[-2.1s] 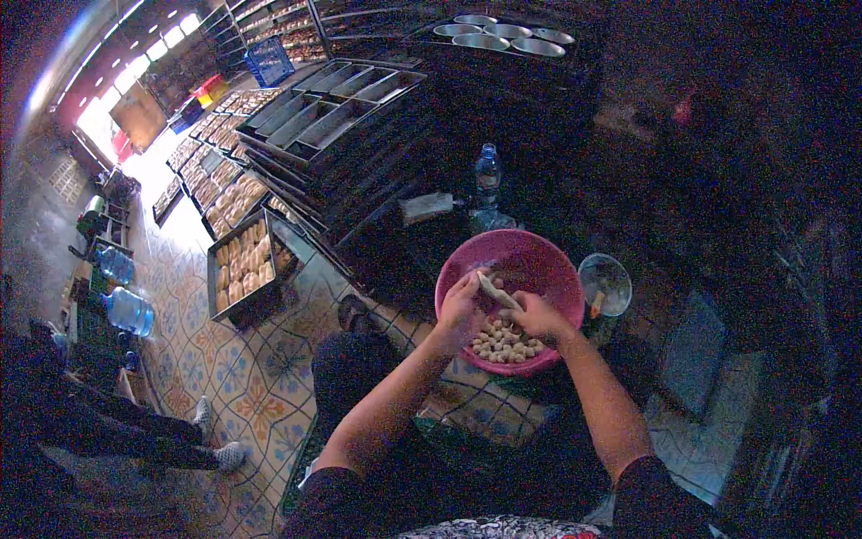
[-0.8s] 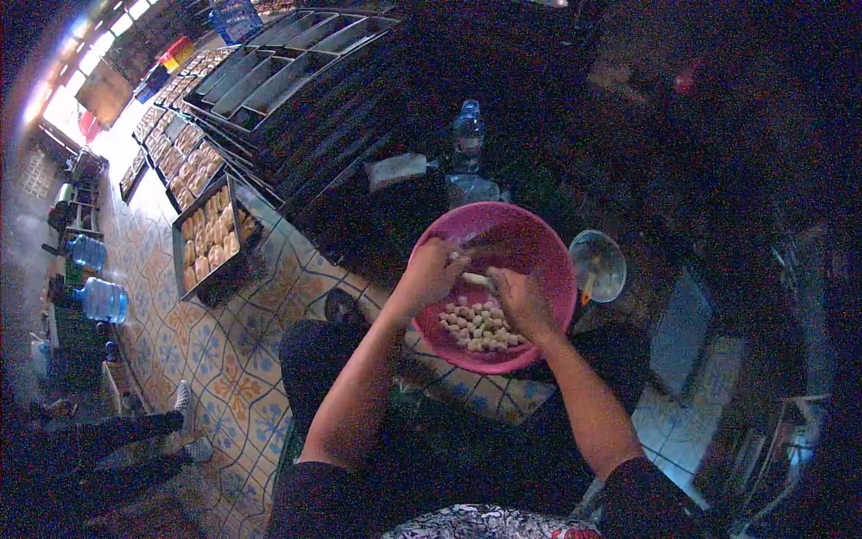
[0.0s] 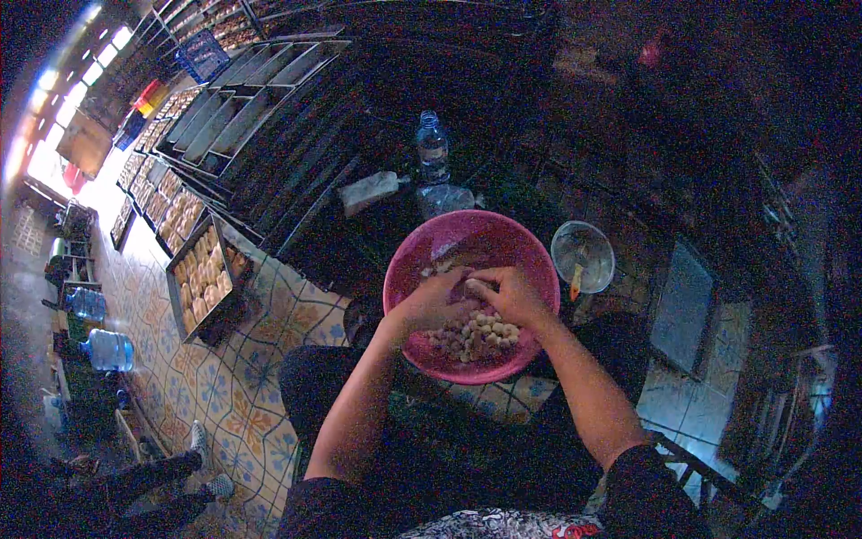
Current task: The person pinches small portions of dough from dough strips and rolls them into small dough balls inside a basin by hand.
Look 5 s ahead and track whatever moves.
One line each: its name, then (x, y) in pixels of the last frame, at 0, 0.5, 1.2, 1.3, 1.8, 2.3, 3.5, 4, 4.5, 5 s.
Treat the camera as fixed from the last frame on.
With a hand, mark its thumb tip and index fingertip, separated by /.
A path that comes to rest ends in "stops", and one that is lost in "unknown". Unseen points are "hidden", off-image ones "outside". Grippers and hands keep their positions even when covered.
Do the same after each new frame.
pale dough strip: (475, 286) (470, 285) (465, 281) (460, 283) (465, 277) (468, 281) (497, 279) (495, 298) (485, 284) (477, 269)
left hand: (469, 296)/(475, 267) (450, 276)/(456, 260) (462, 276)/(467, 260) (463, 276)/(468, 260) (462, 277)/(462, 266) (461, 286)/(467, 274) (463, 279)/(469, 264) (458, 289)/(463, 276) (467, 288)/(466, 275) (463, 252)/(476, 265)
right hand: (470, 286)/(469, 275) (485, 276)/(485, 260) (473, 283)/(472, 260) (473, 285)/(472, 267) (476, 277)/(474, 268) (476, 282)/(472, 269) (496, 275)/(504, 267) (497, 290)/(498, 281) (486, 283)/(490, 277) (477, 272)/(482, 267)

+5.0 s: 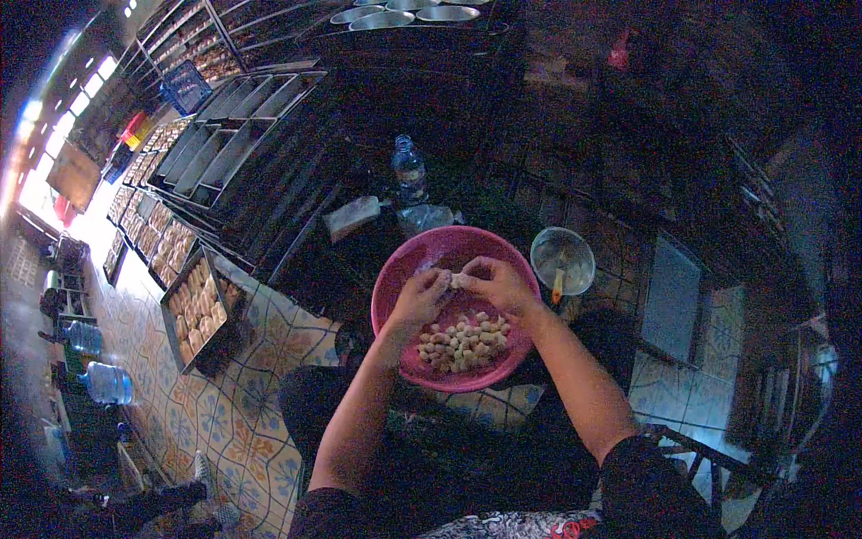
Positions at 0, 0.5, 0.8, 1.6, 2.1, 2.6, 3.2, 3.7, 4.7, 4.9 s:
pale dough strip: (457, 280) (455, 283) (462, 280) (458, 293) (449, 290) (456, 275) (459, 273) (460, 282) (469, 301) (472, 312)
left hand: (443, 265)/(456, 277) (453, 277)/(454, 284) (453, 275)/(450, 275) (447, 283)/(441, 275) (442, 274)/(440, 277) (447, 273)/(445, 271) (448, 264)/(444, 261) (453, 284)/(452, 277) (467, 296)/(467, 295) (465, 299)/(468, 297)
right hand: (457, 283)/(462, 277) (461, 287)/(463, 273) (467, 274)/(464, 269) (455, 291)/(454, 268) (454, 288)/(451, 270) (459, 272)/(457, 263) (463, 275)/(466, 266) (474, 286)/(469, 272) (477, 303)/(477, 286) (478, 319)/(485, 306)

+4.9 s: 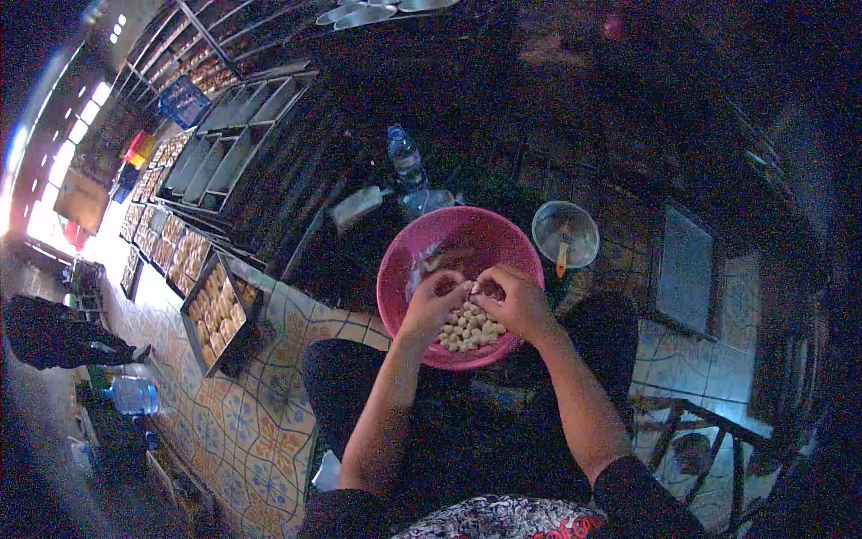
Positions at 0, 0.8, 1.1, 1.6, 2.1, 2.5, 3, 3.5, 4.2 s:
pale dough strip: hidden hidden hidden hidden (438, 273) (449, 270) (469, 275) (456, 276) (485, 226)
left hand: (465, 276)/(468, 274) (435, 276)/(441, 255) (441, 288)/(447, 269) (462, 257)/(458, 259) (436, 261)/(443, 249) (449, 265)/(451, 264) (458, 269)/(461, 272) (448, 276)/(449, 277) (437, 280)/(442, 272)
right hand: (478, 295)/(484, 282) (507, 247)/(510, 238) (494, 242)/(489, 231) (492, 256)/(499, 257) (499, 262)/(498, 264) (457, 275)/(451, 252) (465, 283)/(463, 266) (458, 288)/(455, 269) (486, 222)/(485, 231)

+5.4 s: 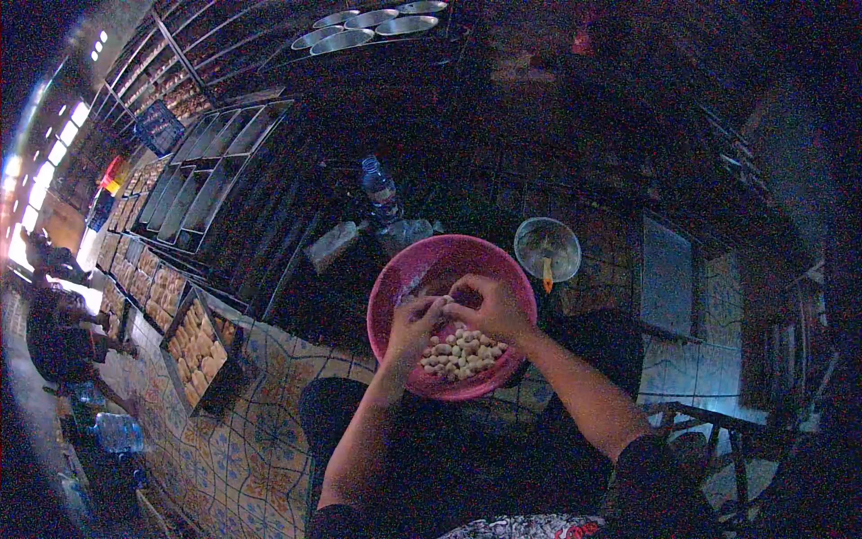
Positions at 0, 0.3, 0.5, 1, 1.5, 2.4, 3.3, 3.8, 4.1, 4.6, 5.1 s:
pale dough strip: (446, 302) (448, 301) (452, 301) (446, 299) (449, 307) (442, 305) (448, 304) (436, 300) (440, 303) (471, 294) hidden
left hand: (440, 300)/(447, 302) (436, 298)/(437, 299) (438, 296)/(438, 293) (435, 293)/(447, 295) (444, 301)/(453, 299) (432, 295)/(443, 297) (438, 298)/(450, 298) (424, 292)/(439, 293) (437, 296)/(442, 297) (453, 311)/(449, 289) (427, 321)/(425, 316)
right hand: (451, 305)/(453, 292) (451, 301)/(455, 280) (457, 300)/(464, 273) (456, 298)/(455, 283) (458, 308)/(456, 296) (451, 316)/(453, 306) (452, 308)/(456, 280) (444, 309)/(442, 291) (447, 315)/(445, 294) (469, 294)/(474, 283) (479, 288)/(481, 283)

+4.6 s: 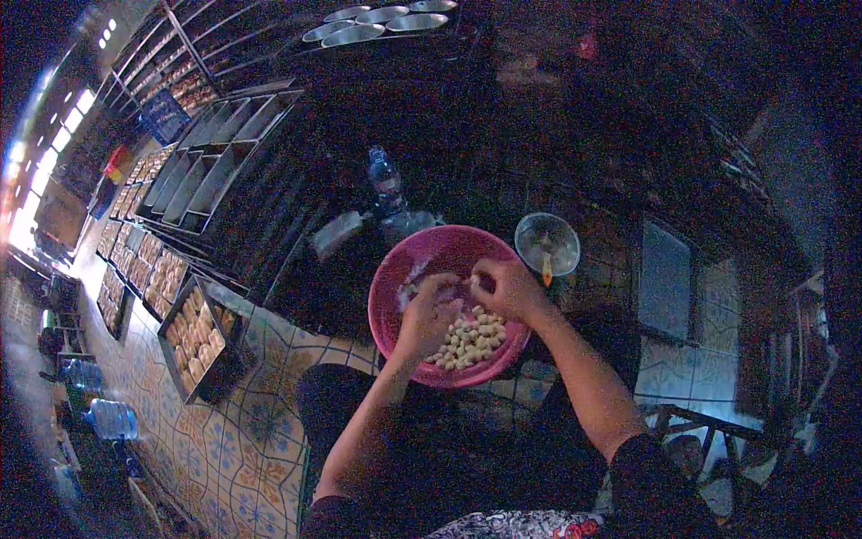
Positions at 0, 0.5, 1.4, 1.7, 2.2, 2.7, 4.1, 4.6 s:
pale dough strip: hidden hidden (441, 296) (444, 298) (441, 297) (445, 297) (472, 292) (469, 296)
left hand: (457, 299)/(453, 276) (428, 310)/(427, 306) (427, 291)/(437, 286) (438, 293)/(439, 287) (444, 293)/(448, 290) (446, 300)/(446, 287) (419, 307)/(420, 301) (425, 288)/(427, 283)
right hand: (472, 281)/(478, 271) (482, 276)/(484, 273) (456, 303)/(449, 276) (453, 298)/(452, 287) (454, 298)/(454, 285) (455, 304)/(454, 296) (462, 292)/(474, 299) (466, 296)/(465, 288)

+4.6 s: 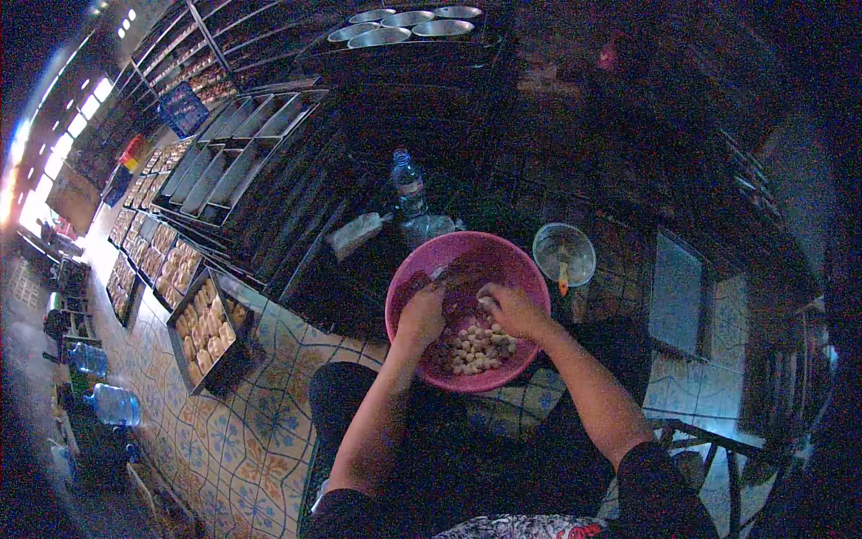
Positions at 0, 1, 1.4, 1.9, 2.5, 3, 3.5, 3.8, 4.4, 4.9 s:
pale dough strip: (486, 302) (464, 290) (470, 287) (473, 289) (464, 289) (479, 292) (478, 286) (473, 291) (485, 290) (461, 294)
left hand: (443, 292)/(445, 287) (465, 289)/(458, 284) (462, 288)/(458, 274) (466, 289)/(464, 286) (458, 284)/(467, 280) (473, 292)/(469, 284) (471, 295)/(472, 286) (466, 294)/(465, 289) (478, 295)/(476, 284) (455, 286)/(448, 275)
right hand: (483, 302)/(482, 293) (471, 294)/(472, 280) (477, 285)/(474, 281) (478, 291)/(481, 271) (474, 295)/(476, 264) (488, 296)/(482, 270) (486, 282)/(490, 268) (484, 285)/(484, 269) (489, 295)/(497, 284) (470, 302)/(476, 288)

